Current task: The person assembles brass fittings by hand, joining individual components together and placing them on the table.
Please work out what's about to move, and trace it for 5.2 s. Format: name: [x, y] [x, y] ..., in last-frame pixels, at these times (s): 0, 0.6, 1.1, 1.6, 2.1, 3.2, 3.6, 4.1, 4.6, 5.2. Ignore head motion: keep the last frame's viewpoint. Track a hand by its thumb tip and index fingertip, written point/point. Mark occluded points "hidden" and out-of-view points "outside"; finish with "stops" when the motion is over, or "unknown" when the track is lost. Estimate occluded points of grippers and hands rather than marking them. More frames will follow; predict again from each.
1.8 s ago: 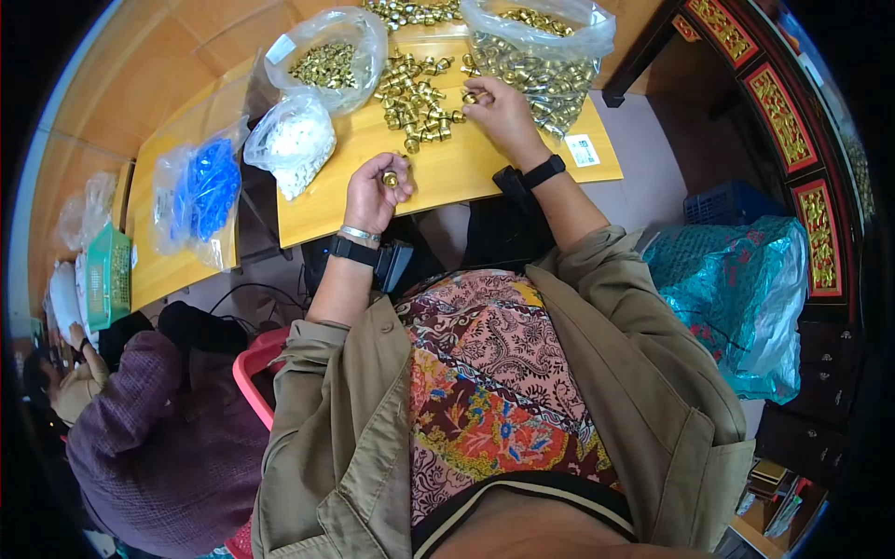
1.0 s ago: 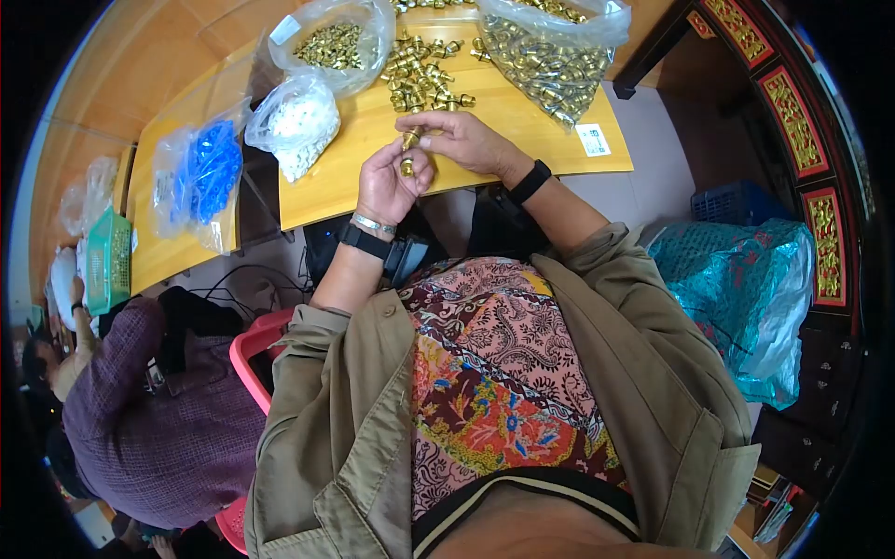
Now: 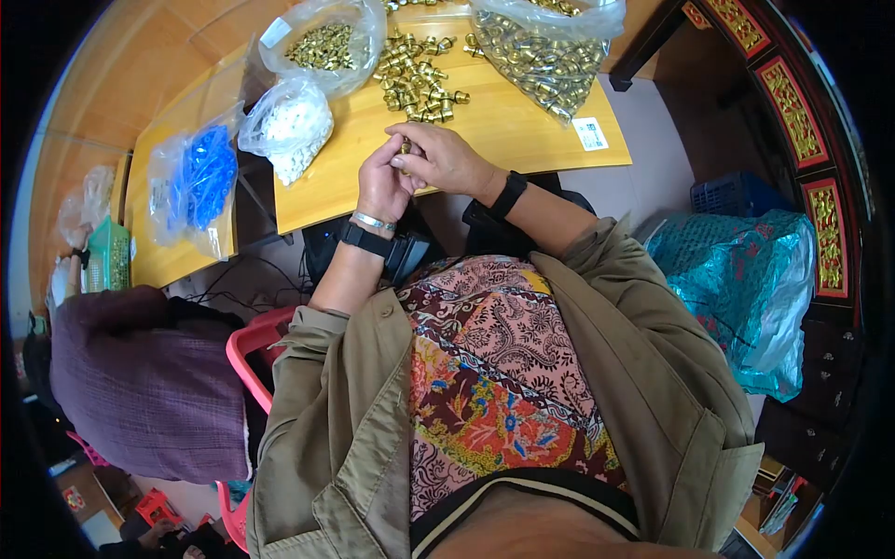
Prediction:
brass fitting: [407, 166] [402, 160] [385, 156] [362, 163] [367, 169] [380, 177] [383, 177] [377, 178] stops
brass fitting: [406, 145] [408, 134] [381, 136] [349, 152] [353, 160] [376, 163] [381, 165] [373, 161] stops
brass fitting: hidden hidden hidden [391, 138] [395, 143] [376, 139] [388, 144] [378, 142] stops
left hand: [391, 135]/[413, 138] [395, 128]/[415, 136] [373, 127]/[392, 140] [342, 136]/[354, 146] [348, 138]/[357, 141] [365, 126]/[393, 137] [381, 127]/[396, 144] [374, 125]/[382, 144] [372, 124]/[377, 148] [367, 129]/[385, 143]
right hand: [399, 162]/[395, 133] [403, 141]/[394, 130] [416, 123]/[408, 120] [330, 35]/[333, 18] [399, 147]/[384, 138] [387, 155]/[384, 132] [385, 155]/[384, 133] [390, 133]/[381, 124] [392, 139]/[385, 135] [352, 28]/[350, 19]

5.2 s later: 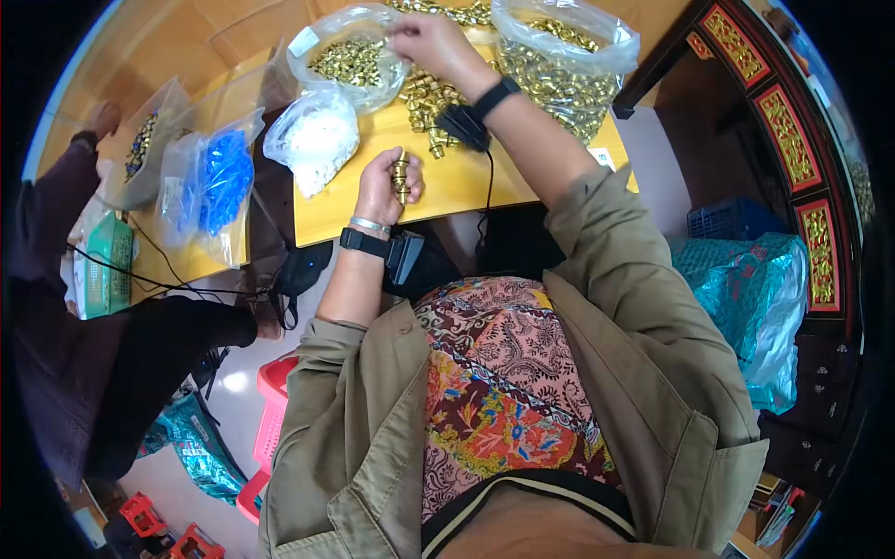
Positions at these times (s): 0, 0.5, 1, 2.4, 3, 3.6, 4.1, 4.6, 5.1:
left hand: [395, 148]/[413, 163] [392, 150]/[407, 163] [396, 149]/[414, 159] [456, 3]/[470, 15] [422, 108]/[443, 115] [426, 104]/[451, 105] [422, 114]/[435, 108] [434, 107]/[450, 104] [432, 115]/[448, 119]
right hand: [390, 46]/[387, 36] [301, 106]/[300, 98] [465, 130]/[468, 119] [476, 118]/[476, 109] [445, 133]/[438, 109] [447, 130]/[443, 106] [450, 127]/[452, 116] [448, 130]/[446, 111] [444, 149]/[433, 117]

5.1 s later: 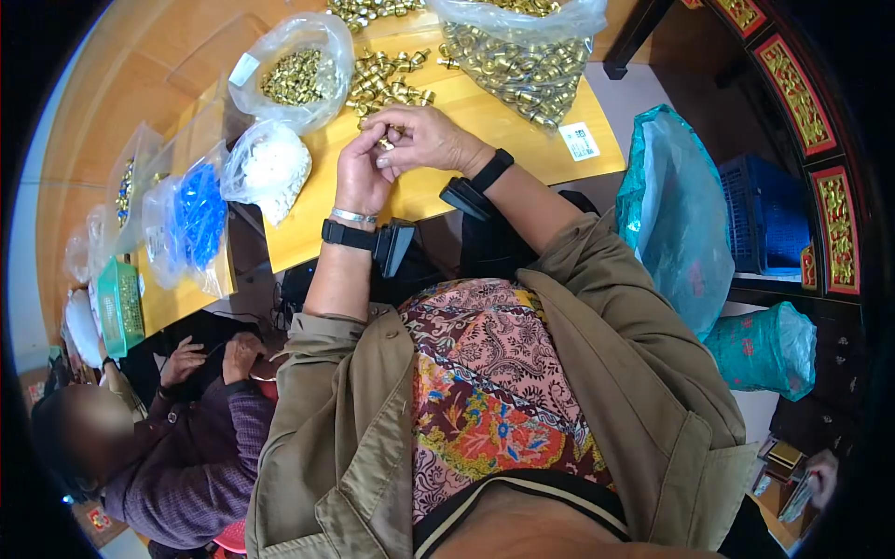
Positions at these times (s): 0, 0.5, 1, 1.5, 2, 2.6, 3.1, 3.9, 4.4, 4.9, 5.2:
brass fitting: [387, 140] [390, 135] [375, 139] [369, 148] [340, 172] [317, 182] [351, 200] [371, 193] [369, 192] [357, 191] [355, 188]
brass fitting: hidden hidden hidden hidden [375, 160] [350, 168] [348, 166] [368, 167] [370, 165] [348, 168] [352, 169]
left hand: [371, 125]/[389, 125] [375, 126]/[394, 121] [370, 128]/[398, 135] [360, 139]/[379, 152] [326, 164]/[345, 164] [308, 168]/[317, 175] [329, 164]/[353, 164] [354, 158]/[376, 159] [355, 157]/[374, 164] [336, 163]/[356, 169] [335, 167]/[358, 161]
right hand: [387, 161]/[368, 130] [384, 152]/[375, 126] [386, 140]/[373, 133] [393, 127]/[387, 121] [352, 112]/[350, 101] [351, 168]/[346, 151] [354, 172]/[334, 152] [365, 188]/[356, 159] [363, 180]/[358, 164] [372, 165]/[363, 158] [361, 146]/[358, 140]

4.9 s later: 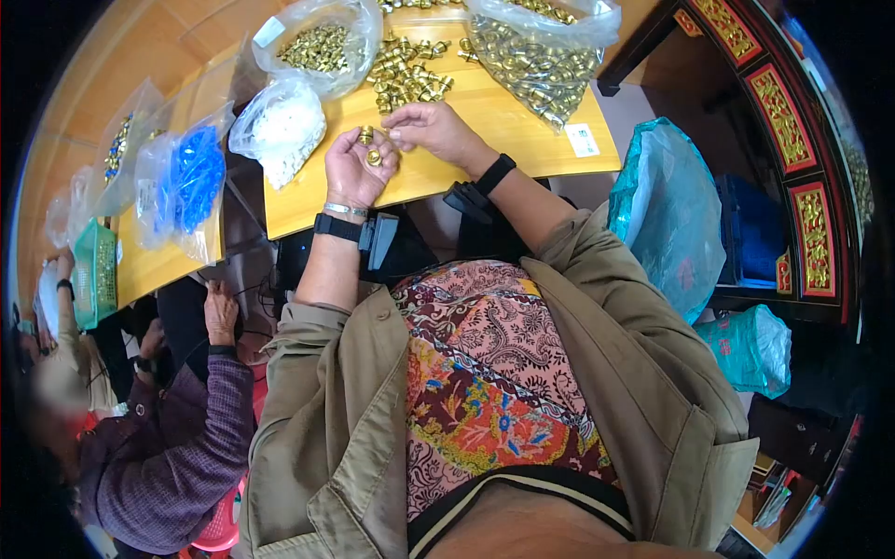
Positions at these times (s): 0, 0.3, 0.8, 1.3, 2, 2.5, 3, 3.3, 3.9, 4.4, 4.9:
brass fitting: [373, 158] [373, 155] [371, 162] [374, 164] [370, 164] [372, 161] [383, 175] stops
brass fitting: [366, 136] [370, 137] [360, 151] [361, 153] [360, 153] [359, 151] [376, 161] stops
brass fitting: hidden [396, 128] [396, 128] [392, 123] [399, 139] [405, 148] [390, 137] [375, 134] [377, 142] [382, 142] [375, 143]
left hand: [356, 129]/[377, 136] [355, 131]/[379, 129] [352, 130]/[361, 142] [359, 130]/[373, 129] [359, 133]/[374, 130] [353, 132]/[369, 132] [373, 128]/[393, 140] [362, 126]/[389, 136] [367, 127]/[389, 140] [373, 128]/[391, 140] [375, 128]/[390, 143]
right hand: [394, 133]/[385, 127] [386, 115]/[382, 109] [391, 109]/[391, 104] [403, 128]/[400, 121] [397, 146]/[390, 136] [404, 166]/[398, 147] [385, 150]/[391, 130] [384, 147]/[383, 134] [378, 159]/[376, 139] [378, 158]/[372, 146] [382, 143]/[376, 141]

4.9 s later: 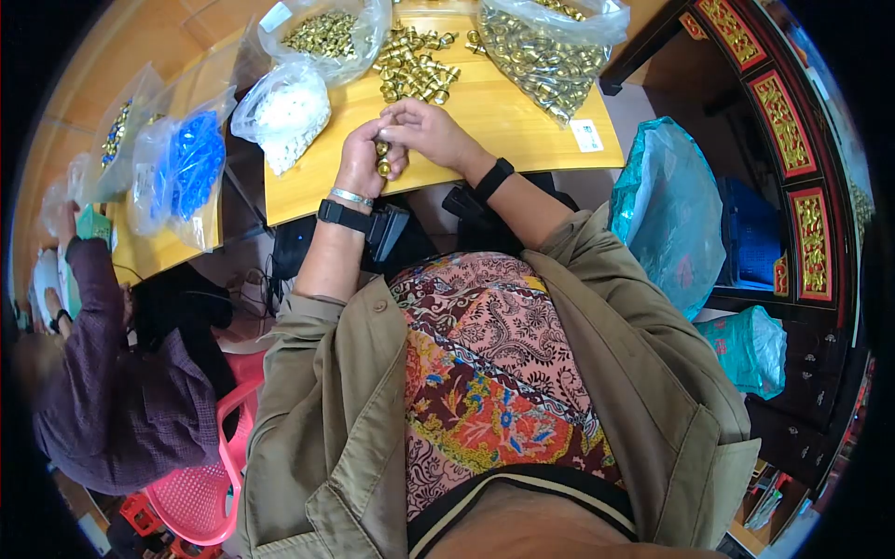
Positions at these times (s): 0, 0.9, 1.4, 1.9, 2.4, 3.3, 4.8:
brass fitting: [382, 150] [360, 142] [367, 147] [379, 154] stops
brass fitting: [439, 98] [438, 98] [438, 98] [441, 94] [423, 105] [389, 127] [392, 130]
left hand: [382, 115]/[396, 131] [360, 117]/[377, 121] [369, 116]/[382, 126] [383, 122]/[399, 123] [381, 116]/[398, 128] [380, 116]/[399, 125] [385, 111]/[395, 131]
right hand: [389, 130]/[382, 127] [350, 5]/[345, 0] [443, 101]/[454, 88] [442, 94]/[445, 95] [393, 121]/[396, 119] [388, 143]/[385, 131] [398, 120]/[400, 125]

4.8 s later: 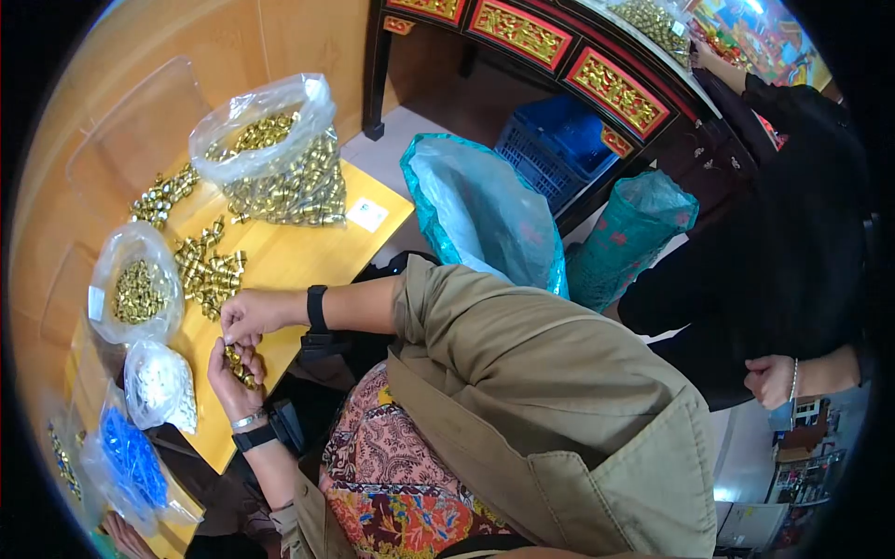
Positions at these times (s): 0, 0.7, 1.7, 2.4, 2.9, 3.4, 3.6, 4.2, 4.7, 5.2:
brass fitting: [231, 352] [228, 343] [225, 338] stops
small white plastic insert: hidden hidden [248, 325] [242, 318] [147, 327] hidden hidden hidden hidden hidden
right hand: [228, 340]/[234, 339] [236, 337]/[227, 336] [232, 324]/[227, 329] [226, 318]/[224, 321] [134, 326]/[130, 332] [142, 261]/[137, 261] [266, 134]/[262, 129] [610, 147]/[612, 142] [531, 96]/[539, 85] [213, 301]/[196, 290]

